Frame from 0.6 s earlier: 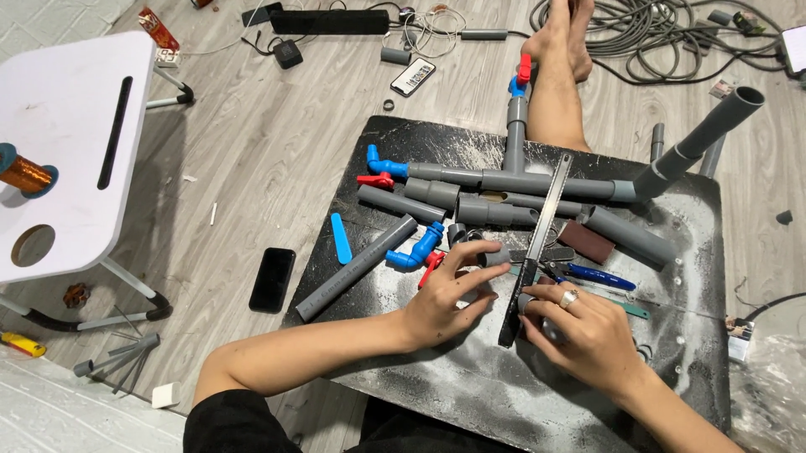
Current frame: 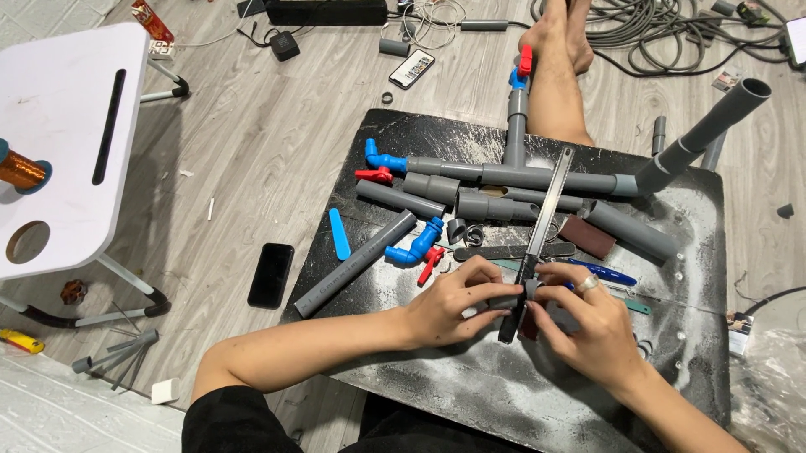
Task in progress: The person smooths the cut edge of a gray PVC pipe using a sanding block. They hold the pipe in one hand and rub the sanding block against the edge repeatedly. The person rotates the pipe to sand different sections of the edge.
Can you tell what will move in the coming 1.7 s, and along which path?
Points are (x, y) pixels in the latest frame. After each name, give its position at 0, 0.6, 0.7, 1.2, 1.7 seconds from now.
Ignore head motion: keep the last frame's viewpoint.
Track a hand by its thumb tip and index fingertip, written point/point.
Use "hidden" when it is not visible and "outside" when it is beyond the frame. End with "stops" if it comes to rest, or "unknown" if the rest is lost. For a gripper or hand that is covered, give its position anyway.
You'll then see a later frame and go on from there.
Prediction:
left hand: (505, 315)/(520, 288) (510, 320)/(523, 287) (511, 321)/(522, 287) (510, 308)/(516, 283) (503, 324)/(508, 302)

